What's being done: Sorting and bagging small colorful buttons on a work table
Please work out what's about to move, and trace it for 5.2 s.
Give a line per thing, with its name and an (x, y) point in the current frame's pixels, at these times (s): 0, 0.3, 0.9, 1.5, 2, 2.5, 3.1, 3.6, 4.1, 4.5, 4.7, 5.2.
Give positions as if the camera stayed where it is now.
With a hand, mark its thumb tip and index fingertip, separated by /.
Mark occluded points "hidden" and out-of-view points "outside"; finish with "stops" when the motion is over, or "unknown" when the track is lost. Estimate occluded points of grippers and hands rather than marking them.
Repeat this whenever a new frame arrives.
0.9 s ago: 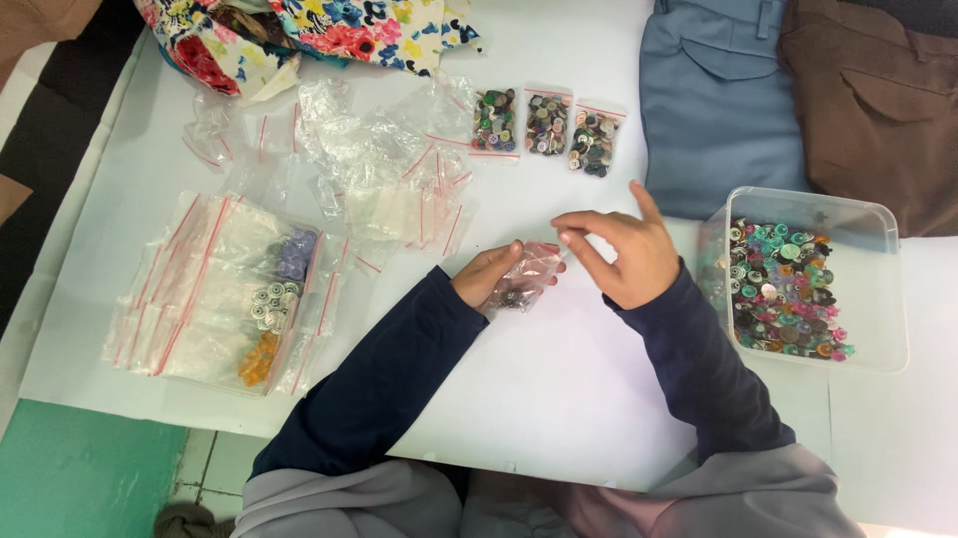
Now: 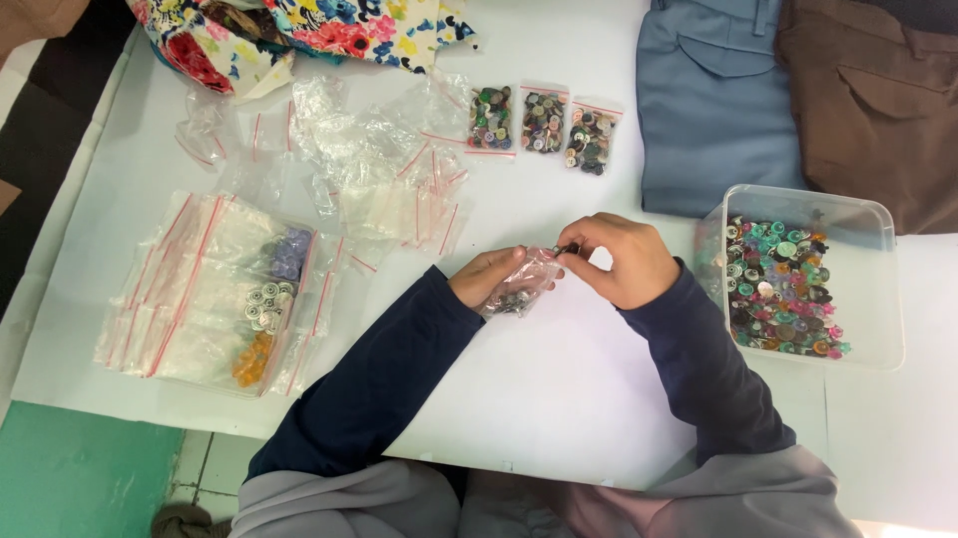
small clear zip bag with dark buttons: (522, 282) (517, 284) (494, 255) (529, 234) (533, 242) (552, 244) (553, 251) (552, 252) (544, 249) (548, 247) (547, 235) (548, 236)
small dark button: (572, 248) (549, 257) hidden hidden hidden hidden hidden hidden hidden hidden hidden hidden
left hand: (526, 247)/(552, 253) (519, 249)/(545, 261) (460, 214)/(506, 197) (531, 276)/(523, 254) (529, 262)/(517, 268) (535, 281)/(523, 254) (525, 272)/(523, 261) (538, 285)/(522, 261) (530, 273)/(514, 255) (532, 275)/(517, 245) (526, 267)/(513, 240) (535, 269)/(521, 239)
right hand: (564, 254)/(562, 243) (544, 263)/(539, 252) (516, 268)/(524, 233) (536, 251)/(535, 242) (536, 257)/(533, 244) (545, 249)/(538, 239) (538, 250)/(537, 237) (536, 255)/(540, 225) (538, 258)/(542, 231) (535, 253)/(544, 228) (546, 252)/(549, 228) (543, 255)/(545, 233)

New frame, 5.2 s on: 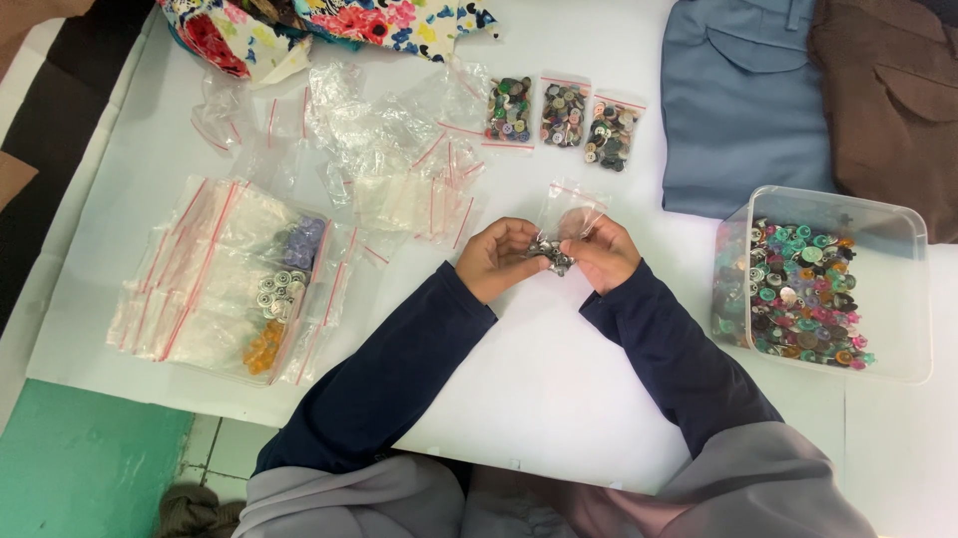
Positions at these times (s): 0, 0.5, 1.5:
small clear zip bag with dark buttons: (566, 230) (550, 269) (542, 280)
left hand: (551, 264)/(538, 233) (532, 273)/(528, 265) (535, 243)/(535, 250)
right hand: (559, 250)/(562, 227) (570, 235)/(558, 234) (553, 235)/(554, 259)

